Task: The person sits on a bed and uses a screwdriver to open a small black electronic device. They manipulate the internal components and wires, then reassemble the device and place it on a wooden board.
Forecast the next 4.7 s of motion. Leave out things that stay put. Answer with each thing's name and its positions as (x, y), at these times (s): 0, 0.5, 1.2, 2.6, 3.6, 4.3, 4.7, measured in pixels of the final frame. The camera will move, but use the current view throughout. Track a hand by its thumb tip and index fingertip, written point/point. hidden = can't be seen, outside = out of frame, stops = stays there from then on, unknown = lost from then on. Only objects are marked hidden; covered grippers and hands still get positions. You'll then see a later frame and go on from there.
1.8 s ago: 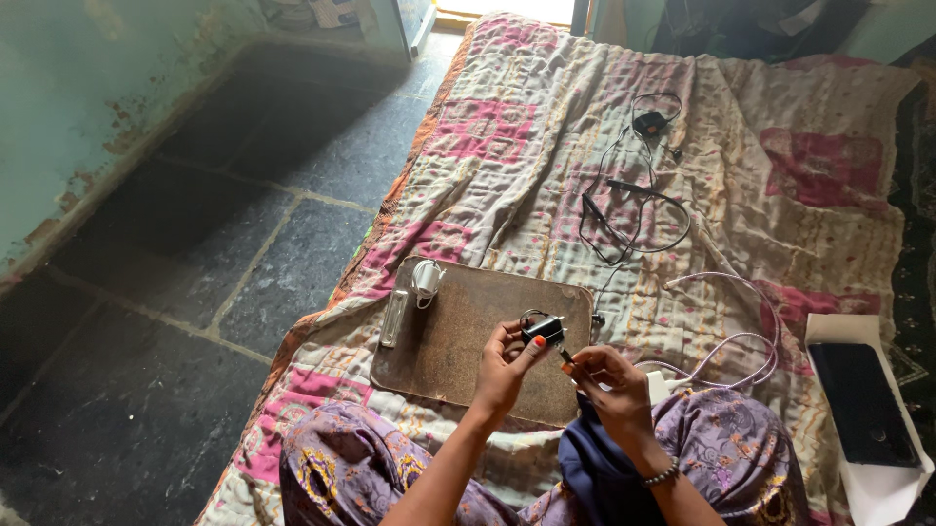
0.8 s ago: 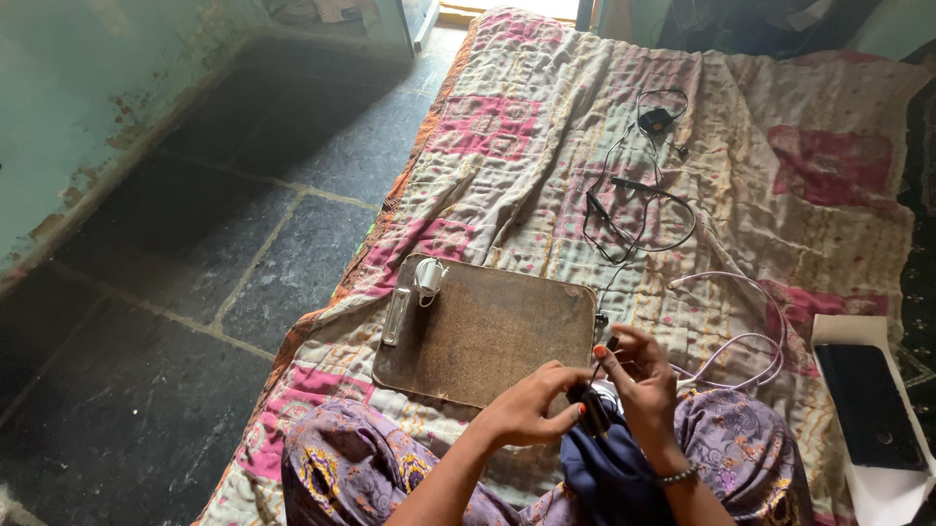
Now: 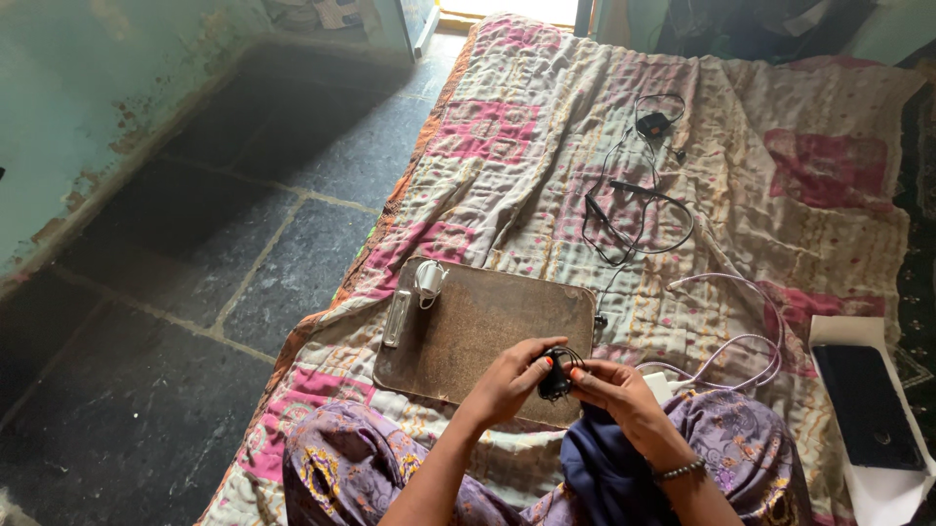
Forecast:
black charger with coiled cable: (556, 374) (574, 386) (572, 375) (567, 334) (453, 301) (477, 285) (477, 285)
navy cloth with white trim: (605, 468) (605, 468) (605, 468) (605, 468) (605, 468) (605, 468) (655, 477)
left hand: (550, 360)/(563, 338) (562, 378)/(577, 347) (559, 374)/(571, 337) (519, 326)/(528, 311) (460, 311)/(443, 311) (527, 332)/(507, 317) (623, 450)/(617, 432)
right hand: (582, 374)/(570, 365) (593, 362)/(584, 355) (580, 377)/(574, 358) (588, 371)/(579, 347) (582, 364)/(575, 353) (711, 334)/(708, 322) (659, 334)/(650, 325)

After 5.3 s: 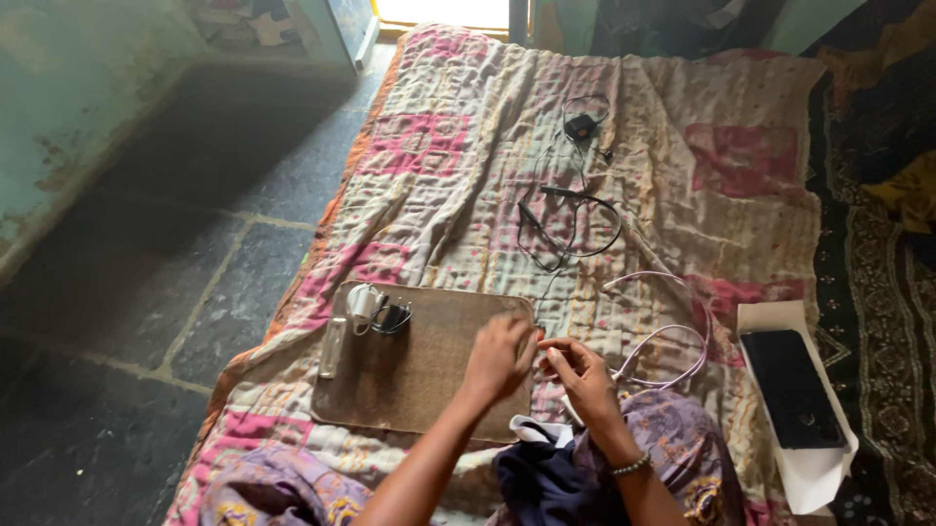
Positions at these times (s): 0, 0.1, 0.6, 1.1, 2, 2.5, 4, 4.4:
black charger with orange label: (581, 127) (581, 127) (581, 127) (434, 132) hidden hidden (448, 451) (382, 502)
black neckband earphones: (567, 226) (567, 226) (567, 226) (421, 256) (511, 386) (518, 356) stops
left hand: (539, 337)/(533, 326) (533, 302)/(525, 291) (480, 178)/(473, 180) (479, 177)/(471, 175) (519, 341)/(530, 336) (531, 500)/(544, 496) (478, 393)/(511, 404) (426, 409)/(458, 456)
right hand: (550, 353)/(540, 346) (543, 353)/(532, 346) (432, 433)/(429, 427) (410, 449)/(403, 447) (591, 383)/(575, 382) (589, 372)/(578, 374) (553, 387)/(550, 341) (547, 394)/(548, 355)

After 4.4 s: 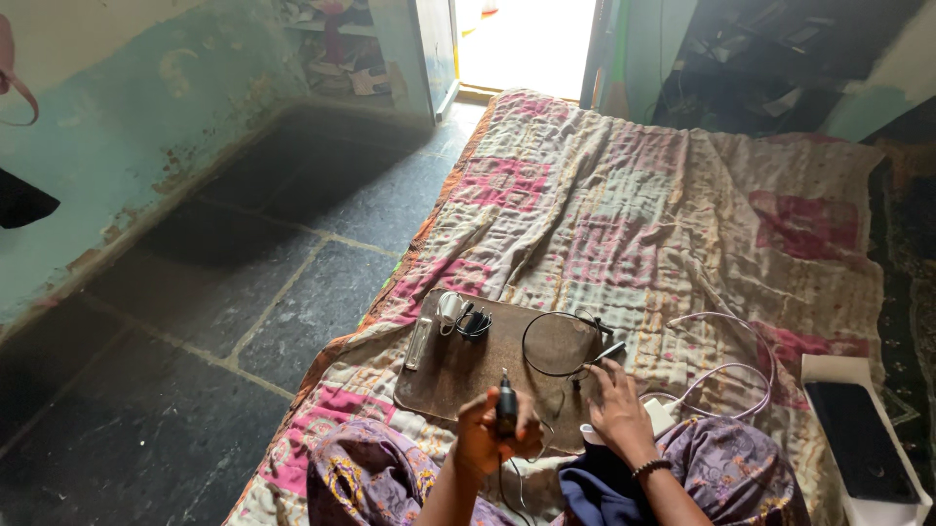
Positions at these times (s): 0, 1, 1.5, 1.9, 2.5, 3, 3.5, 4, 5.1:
black charger with orange label: (506, 408) (516, 365) (523, 368) (513, 368) (537, 385) (553, 377) (554, 372) (552, 370) (566, 377)
black neckband earphones: (570, 346) (665, 328) (622, 302) stops
navy cloth with white trim: (601, 484) (601, 484) (596, 492) (608, 442) (580, 455) (583, 452) stops
left hand: (489, 386)/(515, 433) (491, 357)/(528, 346) (537, 371)/(524, 352) (527, 376)/(505, 350) (538, 401)/(527, 372) (553, 381)/(541, 368) (549, 388)/(542, 362) (543, 387)/(539, 358) (548, 394)/(554, 360)
right hand: (587, 400)/(590, 363) (680, 353)/(715, 335) (569, 466)/(579, 450) (622, 369)/(615, 368) (559, 398)/(562, 380) (576, 388)/(574, 369) (576, 392)/(577, 359) (585, 402)/(596, 340) (584, 394)/(588, 346)

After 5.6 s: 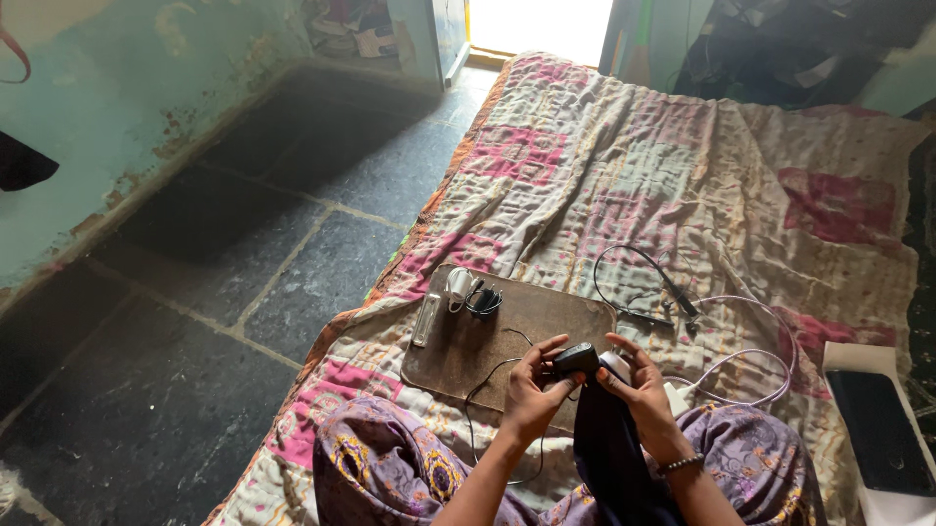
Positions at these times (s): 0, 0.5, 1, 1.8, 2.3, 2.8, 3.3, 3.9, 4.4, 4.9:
black charger with orange label: (575, 359) (559, 361) (567, 361) (557, 364) (558, 379) (573, 378) (583, 374) (579, 365) (573, 359) (566, 350)
navy cloth with white trim: (607, 444) (606, 453) (614, 448) (615, 454) (609, 462) (613, 449) (621, 448) (630, 446) (618, 452) (619, 451)
left hand: (581, 380)/(566, 337) (562, 371)/(551, 330) (572, 379)/(555, 335) (564, 377)/(548, 334) (569, 383)/(570, 340) (578, 382)/(567, 336) (589, 391)/(566, 341) (583, 380)/(572, 350) (568, 365)/(563, 347) (552, 355)/(552, 343)
right hand: (599, 374)/(608, 336) (578, 396)/(586, 359) (601, 388)/(637, 327) (600, 388)/(623, 336) (581, 397)/(597, 347) (600, 389)/(644, 326) (596, 382)/(630, 319) (617, 368)/(633, 330) (592, 378)/(603, 336) (598, 374)/(611, 335)

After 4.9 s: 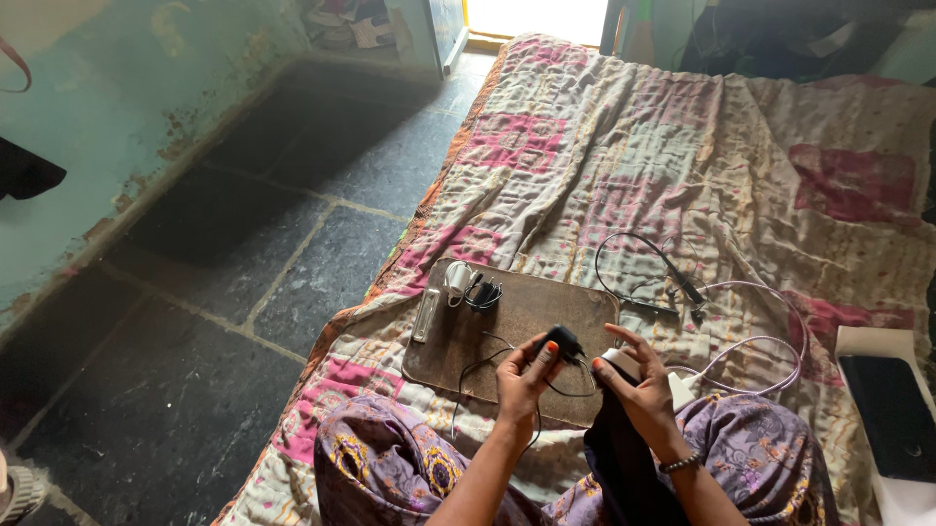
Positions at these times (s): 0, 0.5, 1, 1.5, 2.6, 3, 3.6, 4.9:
black charger with orange label: (563, 343) (567, 348) (560, 345) (562, 349) (559, 347) (579, 361) stops
left hand: (549, 349)/(549, 337) (560, 355)/(557, 339) (563, 356)/(566, 352) (566, 361)/(567, 360) (553, 354)/(566, 348) (585, 378)/(587, 359) (581, 377)/(581, 361) (582, 379)/(574, 359)
right hand: (596, 367)/(609, 327) (583, 372)/(601, 326) (625, 347)/(649, 311) (584, 391)/(587, 326) (623, 359)/(646, 314) (596, 375)/(621, 319) (593, 374)/(633, 311) (610, 358)/(633, 317)

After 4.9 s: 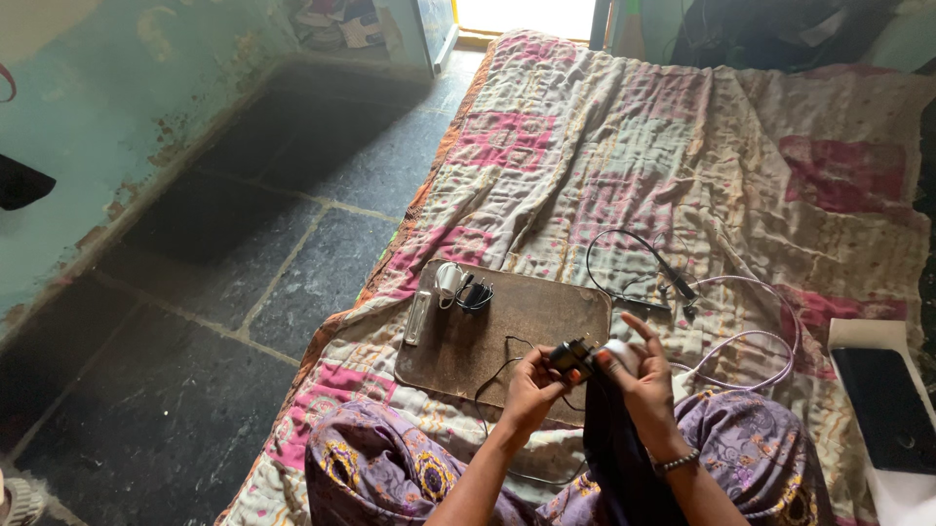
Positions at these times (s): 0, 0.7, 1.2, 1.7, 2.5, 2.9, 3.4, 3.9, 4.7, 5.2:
black charger with orange label: (569, 357) (531, 333) (500, 318) (541, 337) (613, 347) (594, 356) (546, 358) (548, 361) (544, 367) (571, 362)
navy cloth with white trim: (616, 441) (610, 452) (643, 437) (641, 428) (643, 442) (628, 442) (616, 440) (612, 442) (606, 452) (611, 440)
left hand: (577, 377)/(568, 357) (537, 348)/(532, 329) (504, 338)/(500, 326) (545, 347)/(540, 339) (557, 364)/(562, 370) (567, 368)/(575, 356) (560, 368)/(547, 342) (562, 370)/(549, 343) (556, 369)/(550, 343) (574, 371)/(559, 334)
right hand: (604, 356)/(627, 314) (581, 375)/(579, 337) (652, 349)/(642, 328) (626, 360)/(661, 304) (642, 345)/(641, 329) (621, 354)/(618, 339) (592, 377)/(616, 316) (592, 381)/(598, 317) (575, 392)/(573, 330) (587, 367)/(600, 317)

